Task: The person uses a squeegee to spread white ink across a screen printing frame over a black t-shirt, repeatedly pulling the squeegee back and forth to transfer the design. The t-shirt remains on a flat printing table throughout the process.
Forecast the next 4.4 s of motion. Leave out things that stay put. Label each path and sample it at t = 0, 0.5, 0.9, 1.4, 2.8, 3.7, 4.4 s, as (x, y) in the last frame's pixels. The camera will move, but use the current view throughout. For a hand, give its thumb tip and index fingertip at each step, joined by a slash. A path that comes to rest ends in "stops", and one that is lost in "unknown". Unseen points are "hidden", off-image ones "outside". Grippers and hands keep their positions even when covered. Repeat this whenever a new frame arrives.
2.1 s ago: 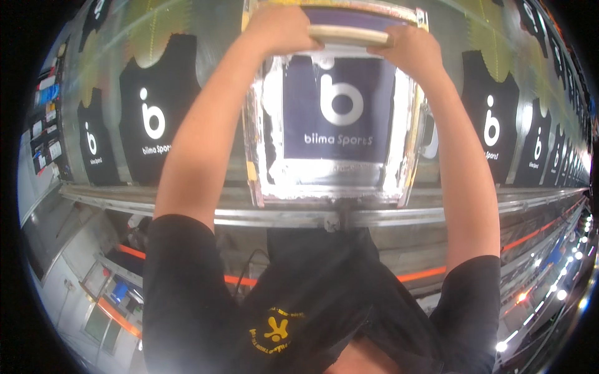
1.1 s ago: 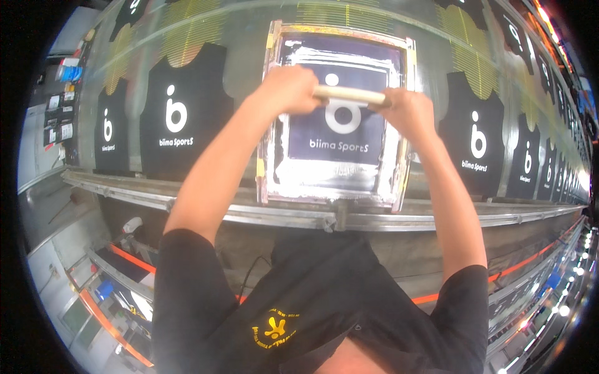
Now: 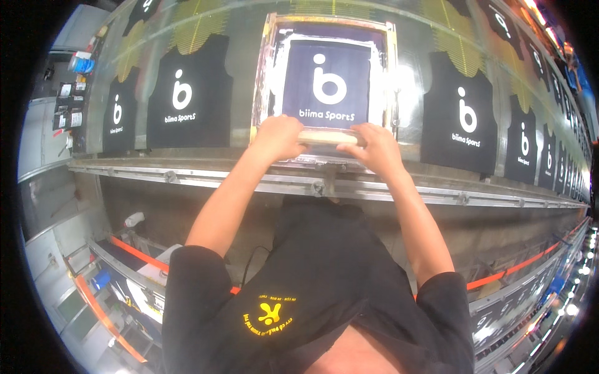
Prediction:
wooden squeegee with orange blade: (328, 137) (338, 87) (339, 50) (333, 44) (173, 119) (187, 48) (175, 140)
screen printing frame: (327, 89) (327, 89) (327, 85) (325, 85) (175, 88) (167, 98) (167, 98)
left hand: (304, 147)/(300, 135) (312, 94)/(317, 91) (317, 57)/(323, 50) (322, 53)/(318, 48) (163, 126)/(165, 116) (177, 59)/(171, 56) (164, 148)/(162, 140)
right hand: (349, 142)/(361, 129) (419, 95)/(419, 99) (408, 89)/(405, 97) (411, 79)/(407, 90) (233, 71)/(246, 66) (196, 49)/(207, 37) (190, 143)/(193, 138)

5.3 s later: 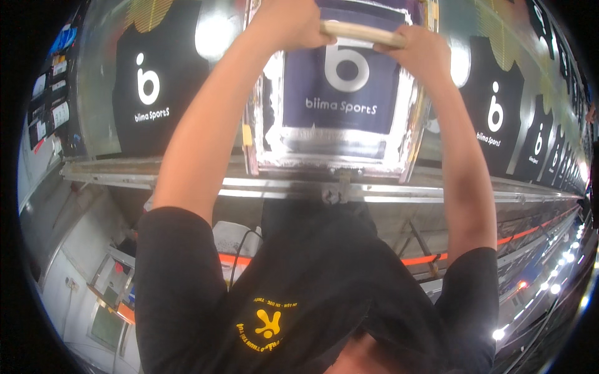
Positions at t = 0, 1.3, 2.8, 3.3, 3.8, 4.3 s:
wooden squeegee with orange blade: (354, 33) (356, 15) (352, 25) (359, 35) (318, 150) (140, 121)
screen printing frame: (341, 79) (341, 79) (341, 66) (344, 72) (329, 70) (183, 72)
left hand: (325, 44)/(302, 31) (327, 25)/(302, 14) (335, 33)/(347, 21) (342, 43)/(339, 34) (303, 158)/(313, 143) (142, 145)/(137, 137)
right hand: (375, 49)/(396, 46) (375, 33)/(399, 32) (439, 73)/(436, 77) (453, 66)/(448, 69) (458, 53)/(452, 52) (264, 44)/(274, 42)

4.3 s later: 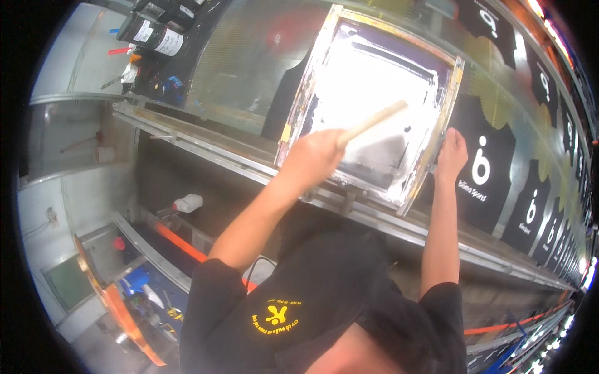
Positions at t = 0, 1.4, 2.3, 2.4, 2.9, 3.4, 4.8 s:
wooden squeegee with orange blade: (360, 127) (329, 61) (370, 59) (369, 59) (338, 143) (344, 122) (340, 133)
screen printing frame: (373, 108) (350, 109) stops
left hand: (343, 149)/(340, 138) (322, 78)/(313, 72) (349, 64)/(338, 55) (351, 63)/(341, 53) (316, 144)/(312, 131) (322, 127)/(311, 117) (314, 135)/(307, 126)
right hand: (451, 130)/(449, 130) (414, 117)/(424, 120) (393, 65)/(407, 62) (386, 75)/(400, 73) (360, 155)/(367, 150) (363, 137)/(378, 135) (358, 147)/(370, 144)

